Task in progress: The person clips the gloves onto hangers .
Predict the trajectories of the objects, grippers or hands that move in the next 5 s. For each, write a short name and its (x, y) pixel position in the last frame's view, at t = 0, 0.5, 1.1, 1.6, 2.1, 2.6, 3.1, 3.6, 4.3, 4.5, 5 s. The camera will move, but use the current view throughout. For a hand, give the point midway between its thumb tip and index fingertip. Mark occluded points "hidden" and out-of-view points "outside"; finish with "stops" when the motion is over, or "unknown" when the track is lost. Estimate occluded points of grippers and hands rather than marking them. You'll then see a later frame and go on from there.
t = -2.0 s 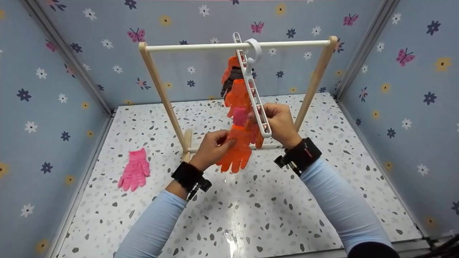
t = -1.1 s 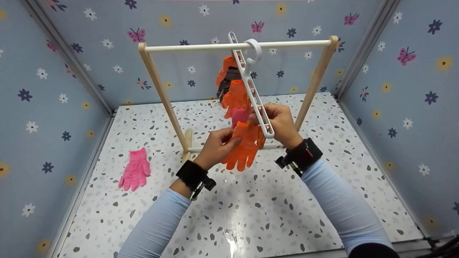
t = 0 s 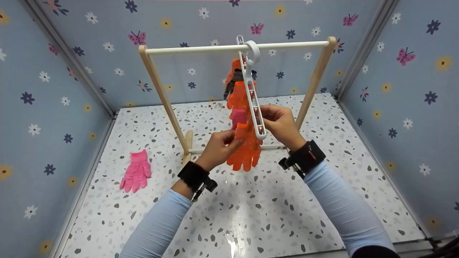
left hand: (240, 136) (240, 136) (240, 136) (241, 136) (240, 136) (237, 136) (228, 137) (217, 137) (207, 136) (202, 137) (191, 140)
right hand: (249, 111) (257, 115) (258, 128) (249, 133) (244, 131) (246, 132) stops

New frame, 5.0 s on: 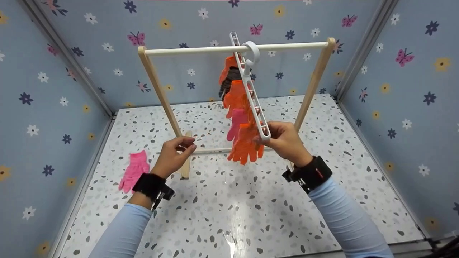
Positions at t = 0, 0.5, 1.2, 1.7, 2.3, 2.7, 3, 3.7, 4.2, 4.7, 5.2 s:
pink knit glove: (135, 171) (135, 171) (135, 171) (135, 171) (135, 171) (135, 171) (135, 171) (143, 170) (144, 167) (144, 167) (151, 169)
left hand: (191, 141) (180, 144) (168, 146) (162, 147) (157, 149) (152, 151) (145, 151) (141, 156) (139, 164) (140, 168) (147, 168)

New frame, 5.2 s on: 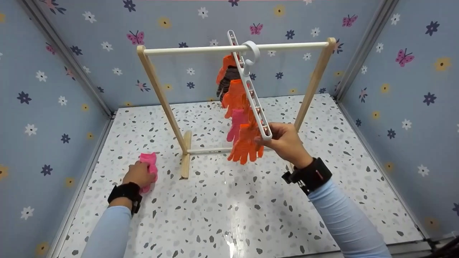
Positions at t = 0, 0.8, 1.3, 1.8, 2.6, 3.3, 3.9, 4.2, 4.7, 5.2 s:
pink knit glove: (150, 170) (157, 173) (160, 178) (163, 175) (162, 175) (160, 177) (156, 176) (155, 174) (156, 170) (162, 167)
left hand: (146, 168) (155, 175) (159, 172) (152, 160) (155, 163) (155, 166) (156, 164) (157, 162) (160, 160) (165, 156)

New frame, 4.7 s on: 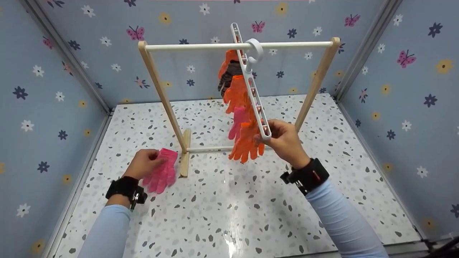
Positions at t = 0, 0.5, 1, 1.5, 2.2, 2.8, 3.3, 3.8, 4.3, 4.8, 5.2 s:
pink knit glove: (162, 172) (169, 167) (182, 165) (192, 162) (203, 162) (213, 162) (220, 161) (227, 162) (233, 162) (239, 161) (242, 159)
left hand: (159, 158) (165, 154) (178, 153) (187, 151) (197, 154) (207, 154) (215, 151) (222, 151) (228, 152) (234, 152) (237, 148)

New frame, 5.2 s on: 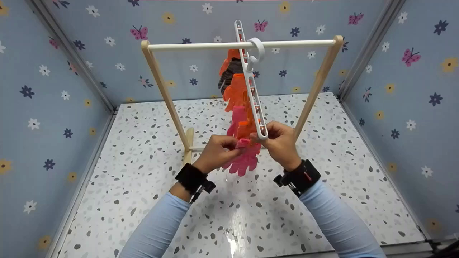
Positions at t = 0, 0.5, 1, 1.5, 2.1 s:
left hand: (239, 147) (240, 148) (240, 148) (237, 148) (226, 143)
right hand: (251, 133) (250, 131) (249, 130) (257, 127) (273, 123)

